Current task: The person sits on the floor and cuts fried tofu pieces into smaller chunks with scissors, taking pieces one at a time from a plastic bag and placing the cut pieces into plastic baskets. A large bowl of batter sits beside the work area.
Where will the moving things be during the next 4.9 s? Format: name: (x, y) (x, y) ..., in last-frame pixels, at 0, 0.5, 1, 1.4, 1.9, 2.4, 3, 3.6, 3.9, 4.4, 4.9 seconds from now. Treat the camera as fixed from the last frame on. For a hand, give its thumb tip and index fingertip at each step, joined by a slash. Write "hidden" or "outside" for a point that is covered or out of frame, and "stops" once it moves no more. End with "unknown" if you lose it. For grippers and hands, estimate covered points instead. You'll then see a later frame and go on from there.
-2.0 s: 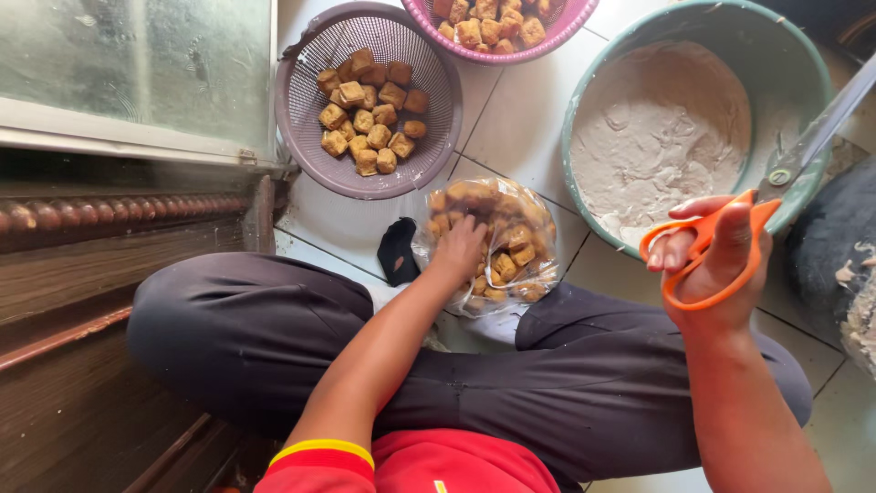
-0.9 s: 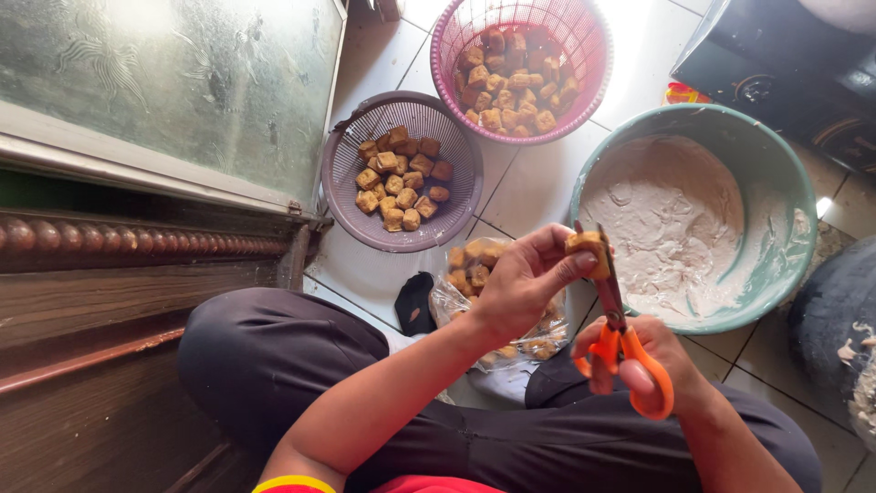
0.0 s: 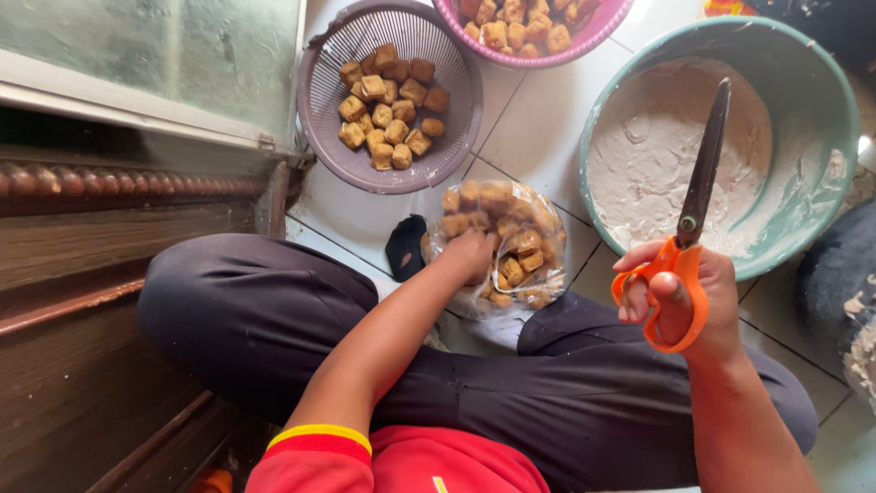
orange-handled scissors: (686, 238) (677, 244) (654, 242) (622, 281) (627, 271) (628, 249) (667, 244) (656, 247) (649, 247) (612, 279) (619, 275)
fried tofu cube: hidden hidden (495, 228) (579, 109) (618, 206) (585, 170) hidden hidden hidden hidden hidden
fried tofu cube: hidden hidden hidden hidden hidden hidden hidden hidden hidden (561, 145) (603, 225)
fried tofu cube: hidden hidden hidden hidden hidden hidden hidden hidden hidden (520, 172) (555, 226)
left hand: (489, 255)/(489, 241) (496, 232)/(495, 213) (495, 234)/(486, 222) (557, 125)/(586, 106) (608, 231)/(617, 209) (564, 174)/(571, 158) (497, 253)/(505, 226) (490, 271)/(494, 242) (497, 246)/(500, 231) (544, 150)/(575, 135) (601, 235)/(608, 219)
right hand: (662, 276)/(627, 265) (649, 277)/(621, 268) (624, 272)/(608, 268) (635, 328)/(566, 298) (597, 321)/(579, 302) (606, 282)/(589, 270) (642, 281)/(614, 267) (632, 281)/(607, 268) (626, 282)/(603, 270) (609, 318)/(555, 302) (605, 314)/(569, 305)

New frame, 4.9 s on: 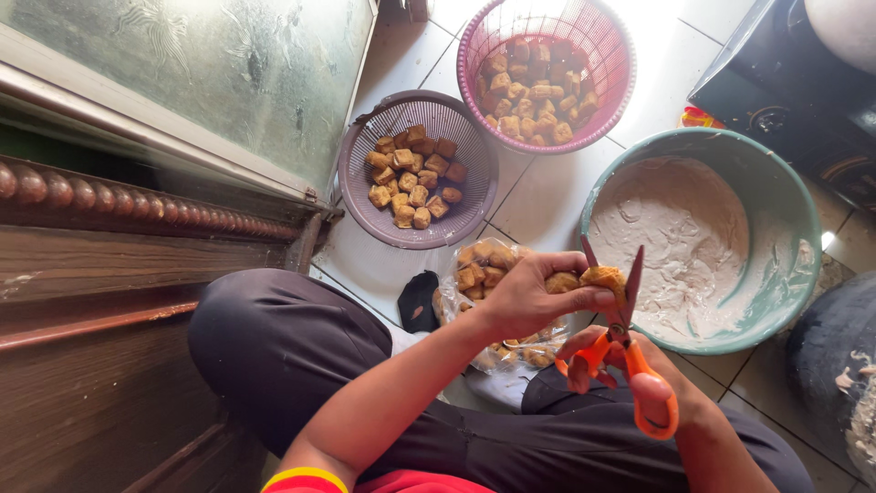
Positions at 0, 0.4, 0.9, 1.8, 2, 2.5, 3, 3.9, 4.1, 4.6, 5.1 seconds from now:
orange-handled scissors: (619, 333) (647, 301) (674, 291) (622, 331) (629, 334) (625, 334) (616, 325) (640, 299) (631, 298) stops
fried tofu cube: (604, 285) (532, 263) hidden hidden hidden hidden hidden hidden hidden hidden hidden
fried tofu cube: (563, 283) (594, 286) (631, 289) (583, 205) (602, 238) (619, 272) (596, 257) hidden hidden hidden hidden
left hand: (602, 293)/(608, 281) (540, 252)/(539, 259) (627, 260)/(657, 256) (573, 210)/(589, 199) (599, 246)/(612, 233) (611, 287)/(620, 268) (595, 268)/(604, 261) (526, 281)/(523, 277) (491, 306)/(491, 293) (482, 344)/(495, 312) (514, 336)/(510, 312)
right hand: (607, 367)/(573, 360) (641, 339)/(605, 331) (634, 312)/(631, 303) (639, 369)/(570, 353) (648, 385)/(572, 363) (621, 383)/(592, 364) (636, 371)/(584, 361) (627, 331)/(601, 327) (620, 331)/(595, 326) (615, 332)/(592, 328) (609, 332)/(591, 327)

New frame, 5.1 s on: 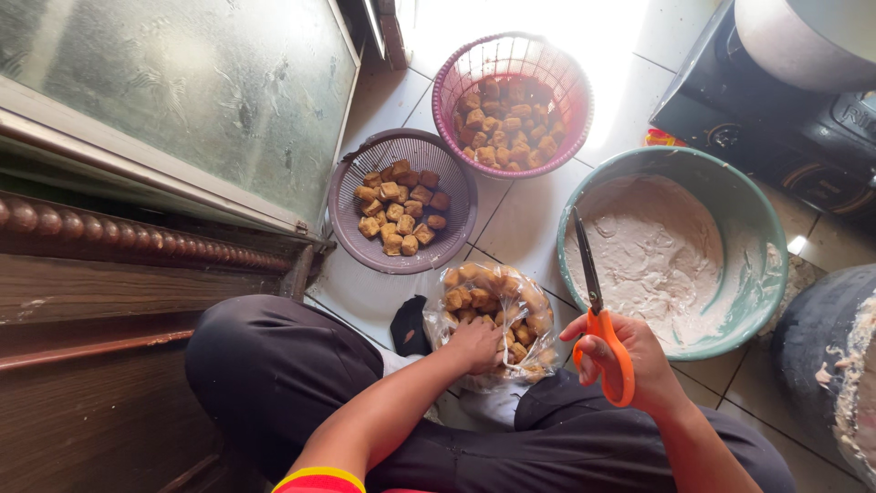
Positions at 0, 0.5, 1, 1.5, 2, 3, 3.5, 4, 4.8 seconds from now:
orange-handled scissors: (597, 307) (594, 316) (588, 329) (601, 335) (588, 331) (627, 297) (615, 301) (612, 301) (601, 301)
fried tofu cube: hidden hidden (533, 219) (558, 242) (537, 240) hidden hidden hidden hidden
left hand: (505, 357)/(499, 333) (492, 330)/(498, 328) (528, 224)/(552, 215) (563, 305)/(576, 303) (507, 223)/(560, 230) (540, 177)/(513, 160) (480, 308)/(489, 293) (473, 316)/(485, 296) (515, 293)/(510, 287)
right hand: (583, 339)/(568, 337) (587, 351)/(567, 342) (609, 366)/(544, 358) (613, 357)/(564, 367) (625, 366)/(556, 370) (634, 332)/(592, 329) (619, 333)/(582, 333) (609, 333)/(581, 334) (590, 332)/(572, 329)

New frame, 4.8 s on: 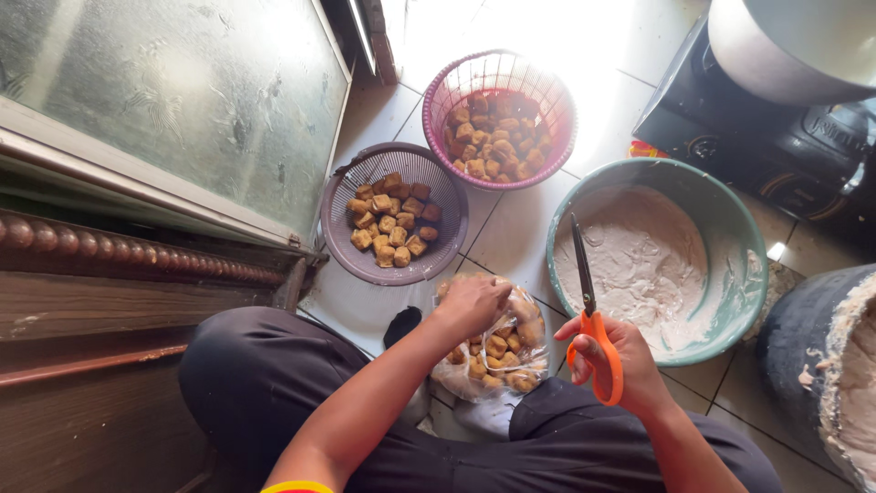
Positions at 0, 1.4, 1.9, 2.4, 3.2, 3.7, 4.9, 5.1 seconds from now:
orange-handled scissors: (590, 308) (613, 300) (587, 327) (590, 332) (591, 328) (602, 322) stops
fried tofu cube: hidden (536, 206) (542, 216) (571, 276) (559, 211) (572, 272) hidden hidden
left hand: (507, 303)/(502, 296) (538, 182)/(551, 196) (530, 212)/(551, 210) (568, 285)/(577, 287) (548, 217)/(555, 183) (569, 283)/(565, 232) (474, 341)/(469, 306) (482, 345)/(475, 315)
right hand: (580, 338)/(562, 336) (615, 330)/(583, 334) (620, 360)/(551, 359) (584, 366)/(560, 362) (624, 365)/(552, 360) (608, 354)/(569, 356) stops

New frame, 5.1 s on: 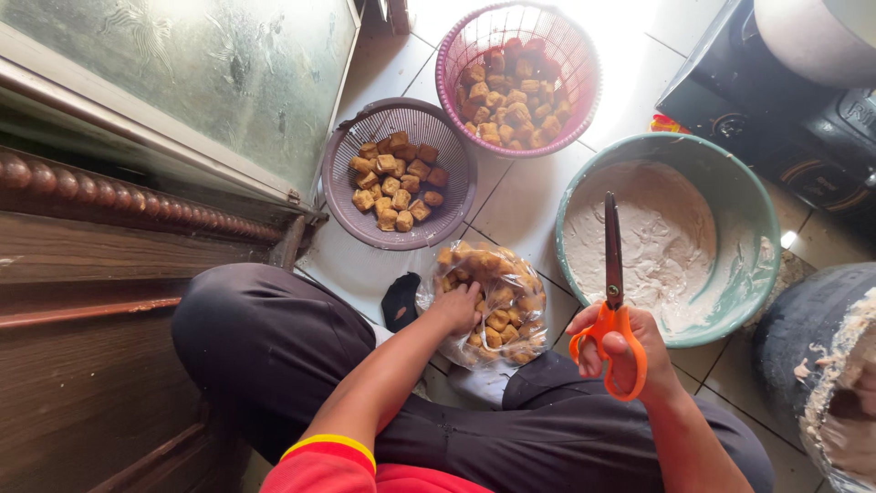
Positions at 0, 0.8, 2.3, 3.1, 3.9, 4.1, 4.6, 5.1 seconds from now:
orange-handled scissors: (615, 300) (606, 301) (599, 309) (601, 305) (592, 298) (589, 304) (587, 314) (609, 316)
fried tofu cube: hidden hidden (558, 183) (596, 247) (544, 236) (452, 221) hidden hidden
left hand: (480, 316)/(476, 285) (479, 318)/(485, 293) (550, 180)/(564, 159) (589, 254)/(592, 232) (524, 238)/(522, 231) (447, 219)/(434, 223) (477, 309)/(485, 289) (506, 276)/(501, 260)
right hand: (615, 339)/(577, 329) (598, 335)/(570, 328) (631, 351)/(554, 334) (582, 340)/(572, 335) (577, 326)/(565, 324) (573, 334)/(562, 330) (572, 347)/(561, 339) (600, 354)/(560, 323)

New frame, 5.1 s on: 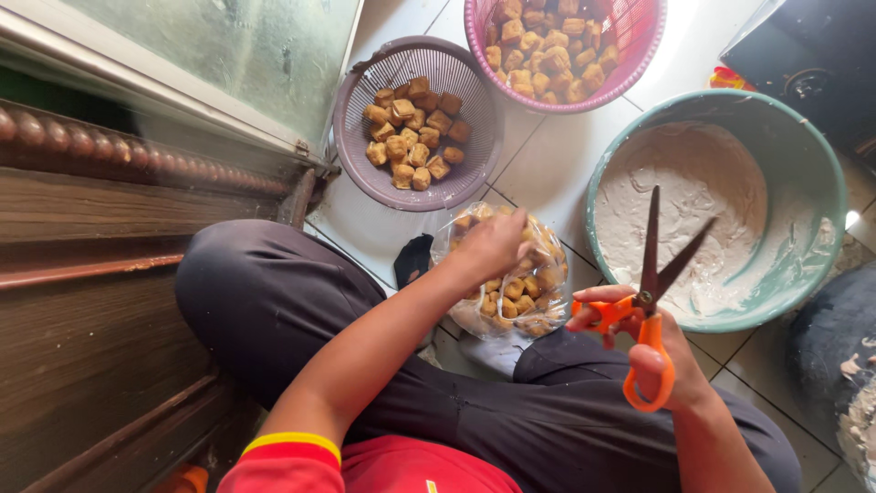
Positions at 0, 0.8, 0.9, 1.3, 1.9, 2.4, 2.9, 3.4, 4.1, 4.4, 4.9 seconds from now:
orange-handled scissors: (646, 301) (627, 323) (624, 319) (696, 299) (674, 301) (635, 314) (641, 318) (639, 305) (633, 305) (633, 305) (652, 282)
fried tofu cube: hidden hidden hidden hidden hidden hidden hidden (604, 169) (647, 249) (644, 249) (477, 152)
left hand: (529, 244)/(525, 226) (612, 241)/(620, 231) (614, 262)/(618, 251) (579, 125)/(546, 87) (478, 241)/(482, 235) (478, 243)/(473, 240) (464, 255)/(461, 247) (599, 176)/(617, 155) (642, 268)/(658, 225) (645, 258)/(663, 218) (485, 159)/(466, 153)
right hand: (633, 344)/(587, 303) (635, 365)/(573, 349) (605, 359)/(577, 345) (682, 329)/(623, 315) (657, 341)/(605, 316) (594, 352)/(580, 308) (588, 346)/(588, 312) (678, 355)/(575, 321) (605, 338)/(586, 339) (611, 339)/(584, 337) (620, 309)/(596, 308)

